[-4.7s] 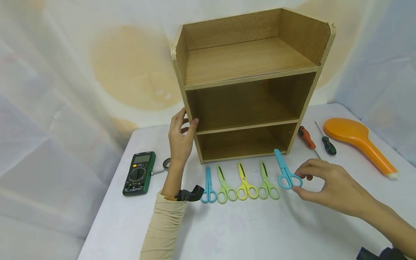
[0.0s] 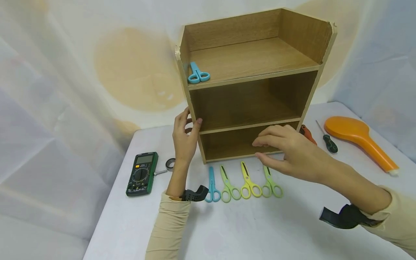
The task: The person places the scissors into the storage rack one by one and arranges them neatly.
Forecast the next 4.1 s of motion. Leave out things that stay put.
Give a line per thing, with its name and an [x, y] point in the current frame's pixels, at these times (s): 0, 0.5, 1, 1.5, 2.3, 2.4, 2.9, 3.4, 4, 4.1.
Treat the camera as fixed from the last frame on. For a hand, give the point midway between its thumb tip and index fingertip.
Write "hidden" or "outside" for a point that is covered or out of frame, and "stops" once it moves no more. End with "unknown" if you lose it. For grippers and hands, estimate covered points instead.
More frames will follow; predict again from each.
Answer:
light green scissors: [270, 183] [270, 183] [270, 183] [270, 183] [270, 181] [270, 182] [270, 183] [274, 178] [273, 164] [271, 162]

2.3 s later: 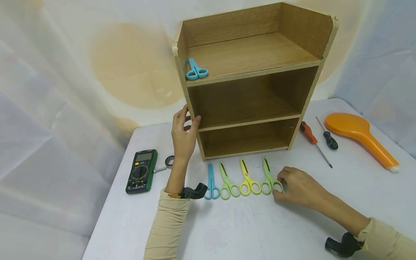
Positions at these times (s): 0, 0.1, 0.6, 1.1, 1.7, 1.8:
light green scissors: [270, 178] [270, 179] [270, 180] [274, 175] [272, 162] [271, 159]
right hand: [276, 188] [276, 188] [280, 188] [286, 182] [288, 170] [288, 169]

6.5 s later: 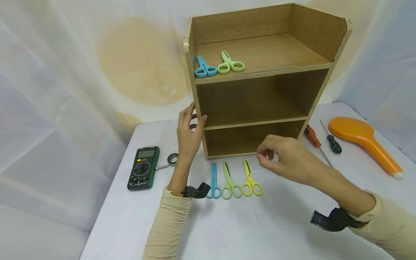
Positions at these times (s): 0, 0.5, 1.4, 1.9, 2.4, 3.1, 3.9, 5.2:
yellow scissors: [250, 180] [250, 180] [250, 180] [250, 181] [254, 179] [260, 173] [266, 148] [272, 76]
right hand: [259, 159] [260, 174] [260, 185] [261, 186] [266, 186] [272, 180] [282, 157] [289, 88]

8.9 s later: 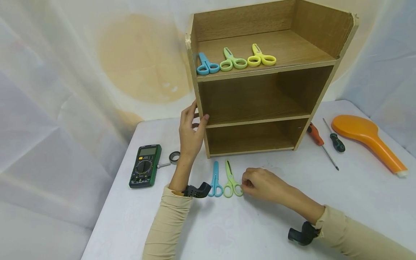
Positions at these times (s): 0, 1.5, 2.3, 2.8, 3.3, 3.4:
light green scissors: [231, 181] [250, 179] [274, 165] [285, 146] [298, 126] [301, 120]
right hand: [245, 188] [264, 185] [289, 172] [304, 156] [317, 137] [318, 134]

